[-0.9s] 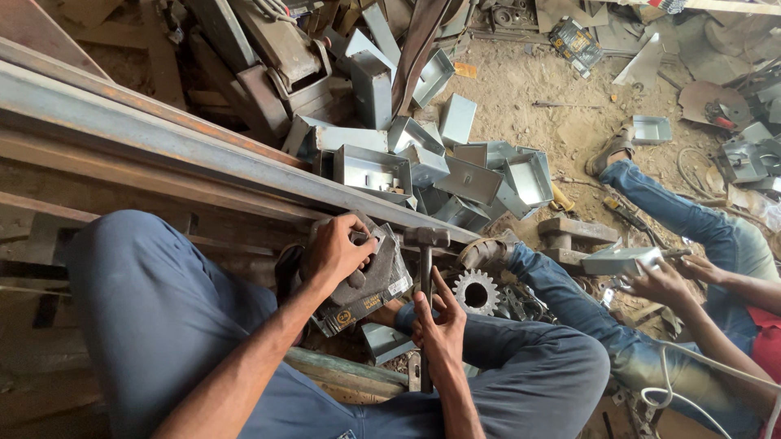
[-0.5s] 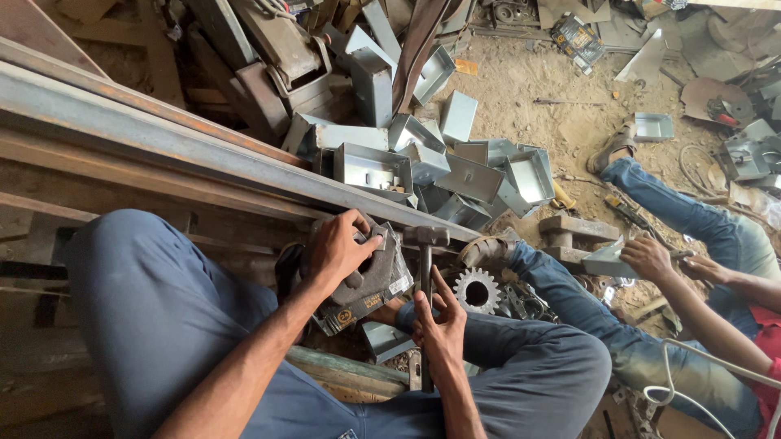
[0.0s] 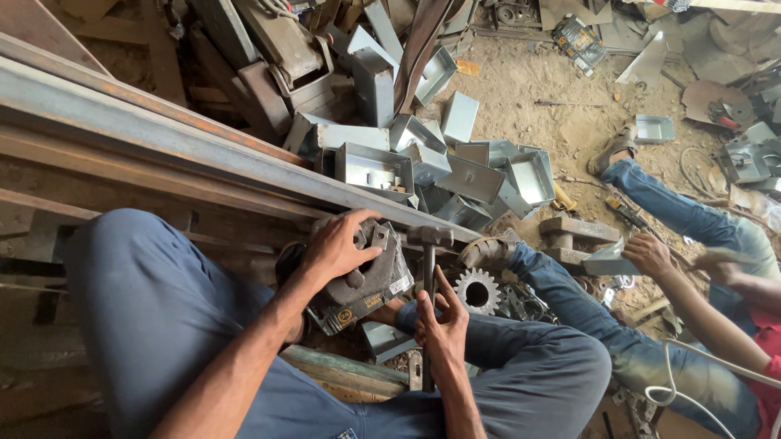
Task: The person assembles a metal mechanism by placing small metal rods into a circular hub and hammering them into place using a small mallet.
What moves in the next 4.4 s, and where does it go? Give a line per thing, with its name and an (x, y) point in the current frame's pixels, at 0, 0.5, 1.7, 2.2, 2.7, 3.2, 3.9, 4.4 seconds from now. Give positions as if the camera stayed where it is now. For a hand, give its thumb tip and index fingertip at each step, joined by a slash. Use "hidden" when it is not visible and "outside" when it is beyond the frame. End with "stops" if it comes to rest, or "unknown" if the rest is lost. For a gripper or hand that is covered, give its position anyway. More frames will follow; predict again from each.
ball-peen hammer: (430, 266) (429, 266) (430, 265) (430, 264) (430, 247) (398, 256) (401, 260) (410, 246)
left hand: (380, 250)/(375, 218) (379, 253)/(375, 225) (384, 257)/(374, 227) (356, 242)/(345, 228) (339, 256)/(317, 240) (342, 255)/(314, 220) (342, 254)/(315, 239) (341, 252)/(317, 237)
right hand: (419, 294)/(439, 268) (420, 294)/(439, 267) (420, 293)/(440, 267) (422, 298)/(443, 265) (434, 287)/(439, 249) (406, 292)/(403, 249) (405, 294)/(406, 251) (417, 283)/(419, 246)

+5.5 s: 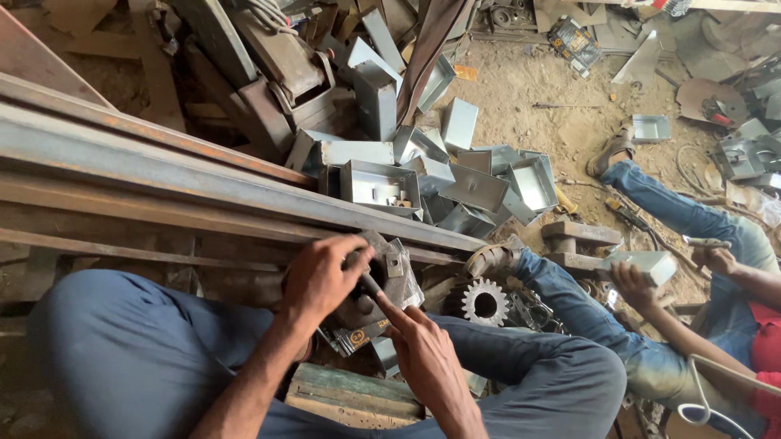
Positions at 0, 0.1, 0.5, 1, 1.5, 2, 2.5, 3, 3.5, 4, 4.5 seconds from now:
ball-peen hammer: (375, 290) (375, 291) (393, 297) (420, 323) stops
small metal plate with pin: (394, 263) (394, 263) (400, 264) (417, 293) (424, 296) (409, 284) (410, 286) (412, 287) (418, 295) stops
left hand: (370, 250)/(362, 245) (375, 257)/(365, 251) (378, 261)/(365, 256) (382, 269)/(384, 248) (402, 292)/(407, 282) (400, 293)/(408, 272) (399, 297)/(405, 276) (399, 302)/(416, 281) (403, 309)/(417, 285) (406, 315)/(420, 286) (398, 310)/(419, 284)
right hand: (392, 329)/(378, 289) (399, 322)/(386, 290) (392, 270)/(392, 243) (412, 295)/(416, 277) (433, 291)/(436, 274) (417, 293)/(415, 272) (411, 299)/(413, 275) (416, 295)/(419, 274) (412, 301)/(415, 285) (415, 299)/(409, 299) (414, 300)/(408, 297)

